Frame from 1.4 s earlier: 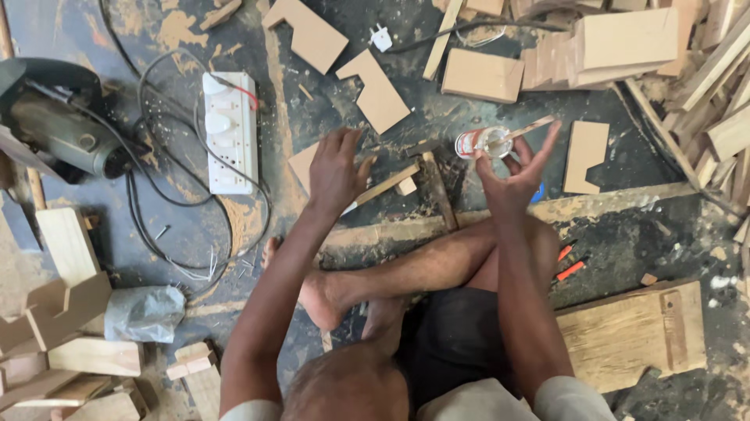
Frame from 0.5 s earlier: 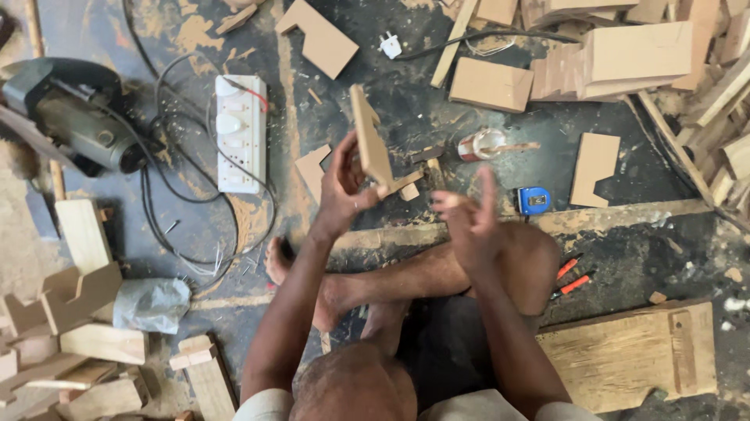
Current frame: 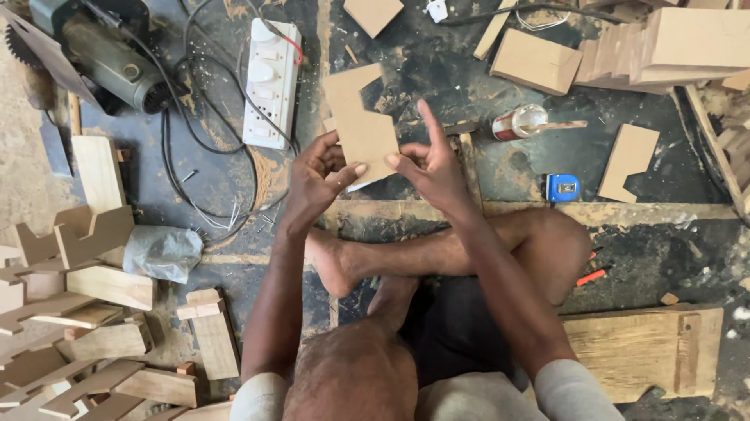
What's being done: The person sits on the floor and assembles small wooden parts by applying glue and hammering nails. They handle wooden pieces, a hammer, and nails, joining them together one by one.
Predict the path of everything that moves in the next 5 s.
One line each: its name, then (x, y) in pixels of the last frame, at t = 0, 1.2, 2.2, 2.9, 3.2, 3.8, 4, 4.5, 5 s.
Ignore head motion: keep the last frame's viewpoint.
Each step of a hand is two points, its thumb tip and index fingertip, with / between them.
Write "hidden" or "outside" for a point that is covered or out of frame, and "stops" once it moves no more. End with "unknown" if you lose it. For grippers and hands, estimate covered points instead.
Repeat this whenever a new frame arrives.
notched MDF piece: (361, 126) (350, 147) (342, 141) (350, 139) (350, 139) (348, 134) (348, 127) (353, 132) (350, 135)
left hand: (360, 168)/(347, 130) (357, 198)/(354, 184) (351, 201)/(336, 181) (357, 196)/(345, 179) (352, 189)/(352, 178) (259, 210)/(254, 199) (250, 217)/(249, 216) (286, 207)/(286, 200) (348, 185)/(349, 176)
right hand: (391, 159)/(420, 103) (375, 176)/(393, 117) (370, 169)/(385, 108) (376, 167)/(390, 107) (376, 167)/(391, 107) (377, 160)/(389, 99) (377, 154)/(390, 93) (383, 159)/(395, 98) (377, 167)/(392, 105)

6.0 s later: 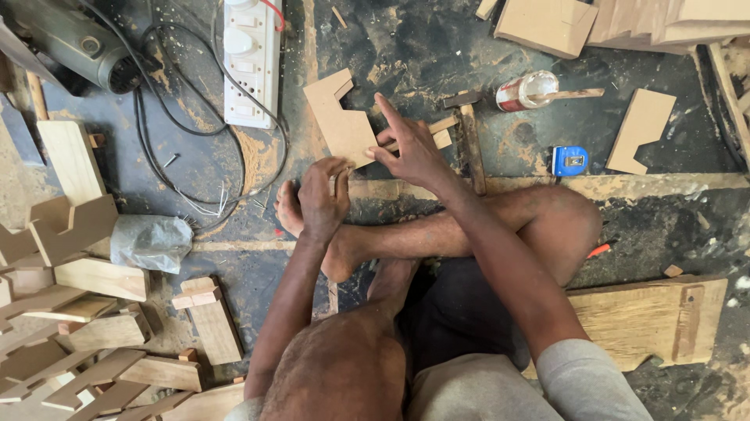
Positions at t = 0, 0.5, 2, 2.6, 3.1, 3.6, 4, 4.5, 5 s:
wooden-handled hammer: (471, 136) (471, 136) (408, 172) (388, 178) (387, 171) (391, 172) (396, 174) (397, 108) (378, 105)
right hand: (368, 154)/(382, 94) (369, 154)/(381, 93) (426, 203)/(430, 160) (410, 205)/(397, 174) (413, 200)/(403, 168) (418, 195)/(405, 163) (417, 195)/(410, 165) (379, 148)/(414, 92) (367, 149)/(392, 85)

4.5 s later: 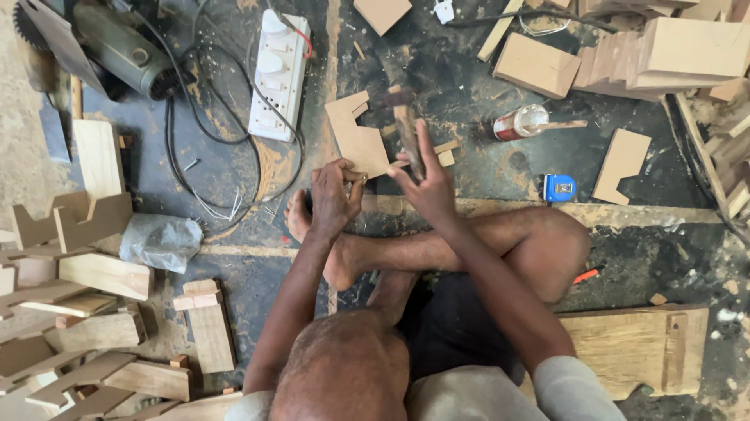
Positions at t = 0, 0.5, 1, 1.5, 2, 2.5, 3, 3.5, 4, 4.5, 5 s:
wooden-handled hammer: (408, 131) (390, 130) (389, 130) (389, 130) (388, 131) (390, 130) (392, 130) (391, 130) (401, 136) (397, 190) (403, 193)
left hand: (360, 180)/(351, 166) (366, 194)/(355, 167) (351, 188)/(354, 167) (347, 178)/(343, 158) (363, 169)/(355, 153) (341, 168)/(327, 150) (373, 208)/(350, 180) (362, 162)/(351, 144) (367, 166)/(360, 146) stops
right hand: (388, 169)/(423, 120) (376, 170)/(403, 114) (375, 171)/(402, 117) (375, 171)/(400, 117) (376, 171)/(400, 117) (379, 168)/(403, 115) (380, 168)/(403, 115) (379, 170)/(403, 116) (395, 162)/(416, 121) (417, 220)/(411, 186) (413, 219)/(417, 185)

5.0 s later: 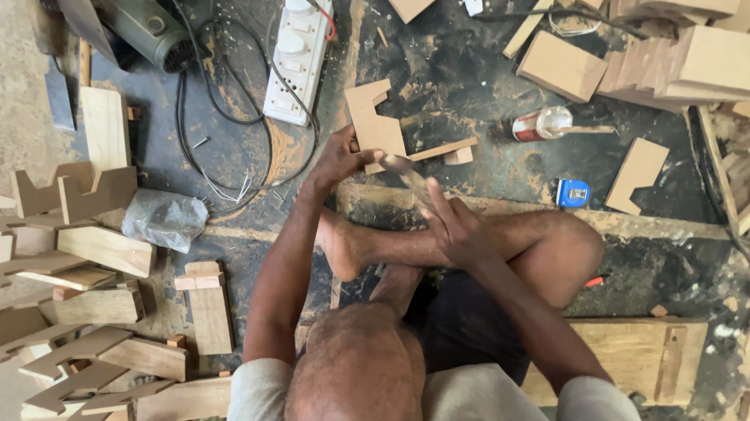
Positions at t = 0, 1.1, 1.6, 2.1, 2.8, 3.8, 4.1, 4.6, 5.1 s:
wooden-handled hammer: (418, 186) (425, 185) (407, 185) (426, 195) (428, 142) (413, 134) stops
left hand: (382, 155)/(375, 136) (381, 151)/(376, 132) (380, 150)/(376, 130) (378, 151)/(375, 134) (378, 151)/(372, 138) (380, 151)/(370, 138) (322, 150)/(309, 142) (198, 203)/(195, 194) (207, 199)/(210, 197)
right hand: (426, 213)/(433, 179) (432, 210)/(444, 181) (423, 216)/(421, 183) (421, 214)/(432, 183) (408, 184)/(460, 128) (400, 162)/(438, 111) (404, 164)/(440, 112) stops

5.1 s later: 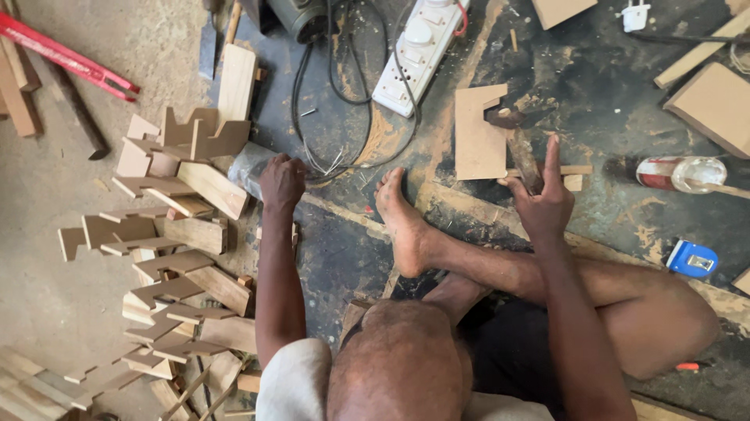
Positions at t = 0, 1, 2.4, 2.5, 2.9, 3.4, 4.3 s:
wooden-handled hammer: (523, 152) (513, 158) (497, 159) (497, 160) (500, 160) (533, 165) (515, 203)
left hand: (303, 165)/(306, 164) (351, 189)/(356, 184) (463, 179)/(460, 167) (463, 180)/(460, 167) (464, 179)/(464, 170) (475, 181)/(474, 173) (477, 180)/(480, 168)
right hand: (503, 179)/(559, 137) (492, 183)/(549, 142) (483, 189)/(537, 149) (485, 188)/(539, 149) (486, 188)/(538, 149) (509, 195)/(553, 160) (524, 239)/(533, 205)

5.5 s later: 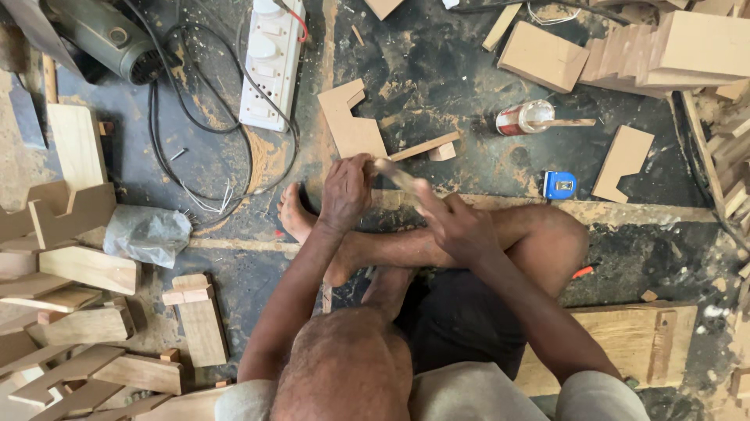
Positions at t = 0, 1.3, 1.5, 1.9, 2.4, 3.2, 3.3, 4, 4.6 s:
wooden-handled hammer: (408, 184) (401, 128) (402, 129) (394, 130) (408, 156) (420, 168) (434, 182) (432, 183) (412, 169)
left hand: (368, 172)/(368, 155) (371, 150)/(343, 133) (369, 151)/(352, 140) (369, 153)/(355, 132) (371, 150)/(358, 133) stops
right hand: (426, 214)/(421, 181) (378, 172)/(416, 119) (385, 167)/(416, 119) (390, 163)/(407, 122) (421, 187)/(425, 153) (432, 200)/(434, 169) (435, 199)/(436, 171) (437, 200)/(441, 171) (427, 200)/(428, 167)

